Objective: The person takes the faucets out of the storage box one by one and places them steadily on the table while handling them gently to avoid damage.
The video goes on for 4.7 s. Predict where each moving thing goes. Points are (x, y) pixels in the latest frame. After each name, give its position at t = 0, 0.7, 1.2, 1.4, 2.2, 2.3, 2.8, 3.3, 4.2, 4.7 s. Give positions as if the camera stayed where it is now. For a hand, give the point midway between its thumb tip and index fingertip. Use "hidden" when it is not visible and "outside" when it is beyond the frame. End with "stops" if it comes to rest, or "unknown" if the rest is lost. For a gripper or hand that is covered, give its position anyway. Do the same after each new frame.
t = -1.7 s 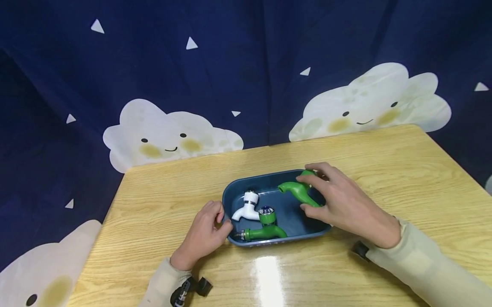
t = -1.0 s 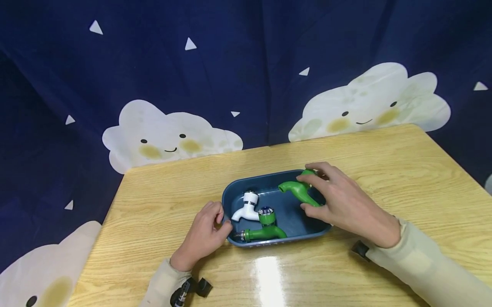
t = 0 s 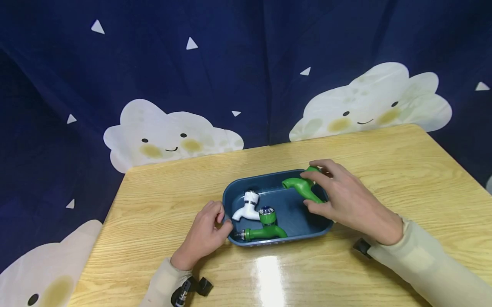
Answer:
green faucet with metal tip: (304, 187) (306, 184) (308, 184) (307, 183) (311, 181) (311, 181) (313, 179) (313, 179) (316, 176) (317, 176)
right hand: (305, 188) (308, 186) (308, 185) (308, 185) (311, 183) (312, 183) (313, 181) (314, 181) (317, 179) (318, 177)

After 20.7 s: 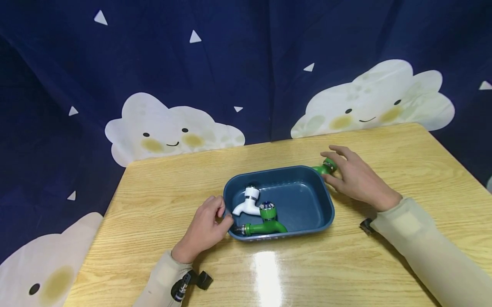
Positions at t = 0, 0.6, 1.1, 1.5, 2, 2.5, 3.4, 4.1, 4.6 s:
right hand: (325, 165) (323, 162) (318, 164) (310, 171) (303, 178) (296, 184) (291, 190) (279, 204) (268, 212)

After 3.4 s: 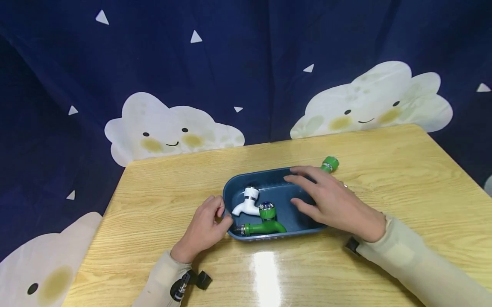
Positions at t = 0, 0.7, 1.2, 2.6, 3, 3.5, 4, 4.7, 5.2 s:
right hand: (290, 190) (278, 204) (267, 211) (263, 221) stops

